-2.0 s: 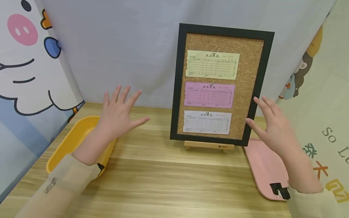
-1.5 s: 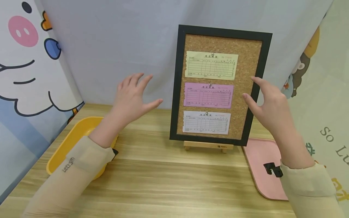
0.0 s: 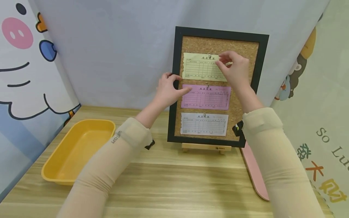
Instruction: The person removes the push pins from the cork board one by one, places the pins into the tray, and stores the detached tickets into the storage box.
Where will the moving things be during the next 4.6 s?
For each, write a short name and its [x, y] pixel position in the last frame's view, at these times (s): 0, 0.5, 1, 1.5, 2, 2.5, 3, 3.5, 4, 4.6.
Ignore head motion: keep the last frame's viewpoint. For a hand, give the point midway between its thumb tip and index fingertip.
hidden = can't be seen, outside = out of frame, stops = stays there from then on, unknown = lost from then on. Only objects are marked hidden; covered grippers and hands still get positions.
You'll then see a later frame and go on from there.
yellow paper ticket: [208, 67] [208, 67] [208, 67] [205, 67] [205, 67] [205, 67] [205, 67] [205, 67] [206, 67] [199, 61]
small push pin: [210, 56] [210, 56] [210, 56] [210, 56] [210, 56] [210, 56] [210, 56] [210, 55] [213, 55] [221, 52]
left hand: [183, 85] [184, 83] [183, 80] [182, 80] [182, 80] [182, 80] [182, 80] [182, 80] [181, 79] [175, 74]
right hand: [213, 61] [210, 60] [207, 59] [208, 60] [208, 60] [208, 59] [207, 60] [208, 60] [210, 59] [219, 56]

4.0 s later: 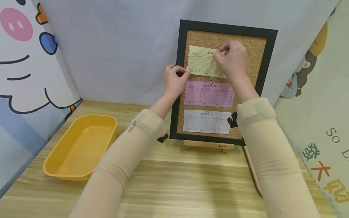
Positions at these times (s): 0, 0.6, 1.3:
yellow paper ticket: [211, 62] [204, 56] [192, 59]
small push pin: [219, 50] [227, 47] [238, 49]
left hand: [185, 75] [178, 69] [165, 65]
right hand: [215, 55] [225, 51] [236, 52]

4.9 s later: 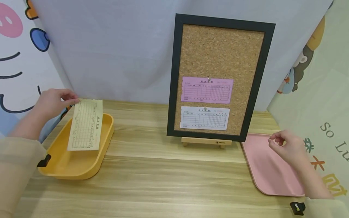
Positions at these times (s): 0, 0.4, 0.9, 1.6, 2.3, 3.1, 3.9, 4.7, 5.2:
yellow paper ticket: [86, 125] [84, 134] [85, 142] [89, 146] stops
small push pin: [269, 139] [264, 150] [263, 155] [263, 157] [261, 156] [261, 156] hidden hidden hidden
left hand: [83, 101] [84, 112] [84, 120] [92, 112] [109, 103] [129, 100] [154, 104] [176, 108] [181, 107]
right hand: [263, 140] [258, 148] [256, 153] [256, 155] [261, 143] [260, 122] [237, 110] [216, 99] [211, 93]

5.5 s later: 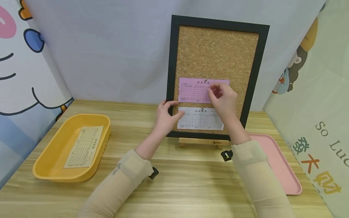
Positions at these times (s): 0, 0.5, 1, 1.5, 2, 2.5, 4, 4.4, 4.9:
small push pin: [206, 81] [206, 81] [205, 80] [205, 79] [205, 79] [206, 79] [207, 80] [212, 79] [222, 80]
left hand: [179, 107] [180, 103] [180, 102] [179, 101] [179, 102] [179, 102] [179, 101] [178, 101] [175, 101]
right hand: [206, 90] [203, 84] [203, 82] [203, 81] [203, 82] [204, 83] [204, 82] [209, 81] [219, 83]

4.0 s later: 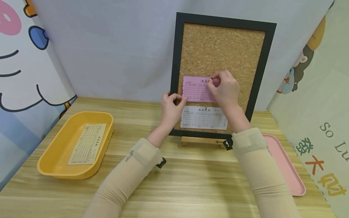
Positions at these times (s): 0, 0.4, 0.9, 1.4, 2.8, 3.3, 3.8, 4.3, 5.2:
pink paper ticket: [206, 90] [206, 90] [202, 89] [196, 86] [175, 83] [163, 84] [147, 86] [130, 89] [106, 105]
small push pin: [211, 79] [216, 78] [226, 79] [239, 82] [273, 99] [276, 105] [280, 109] [280, 115] [276, 127]
left hand: [182, 100] [182, 100] [178, 99] [172, 96] [150, 89] [138, 88] [120, 85] [105, 84] [89, 88]
right hand: [208, 81] [214, 80] [224, 82] [236, 84] [268, 99] [271, 107] [274, 111] [273, 117] [269, 128]

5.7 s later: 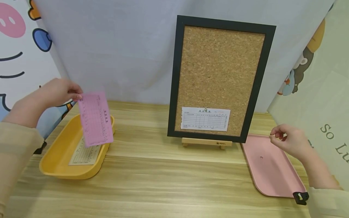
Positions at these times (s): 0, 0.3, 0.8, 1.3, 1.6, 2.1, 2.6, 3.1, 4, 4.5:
pink paper ticket: [96, 119] [89, 127] [85, 137] [88, 144] [89, 146] [90, 148] stops
small push pin: [270, 136] [268, 141] [263, 148] [260, 152] [258, 153] [259, 154] stops
left hand: [86, 99] [84, 105] [83, 114] [89, 122] [90, 125] [91, 126] [95, 122] [101, 115] [118, 108] [132, 107]
right hand: [264, 136] [261, 140] [256, 147] [253, 151] [252, 152] [252, 153] [252, 152] [256, 145] [256, 131] [248, 123]

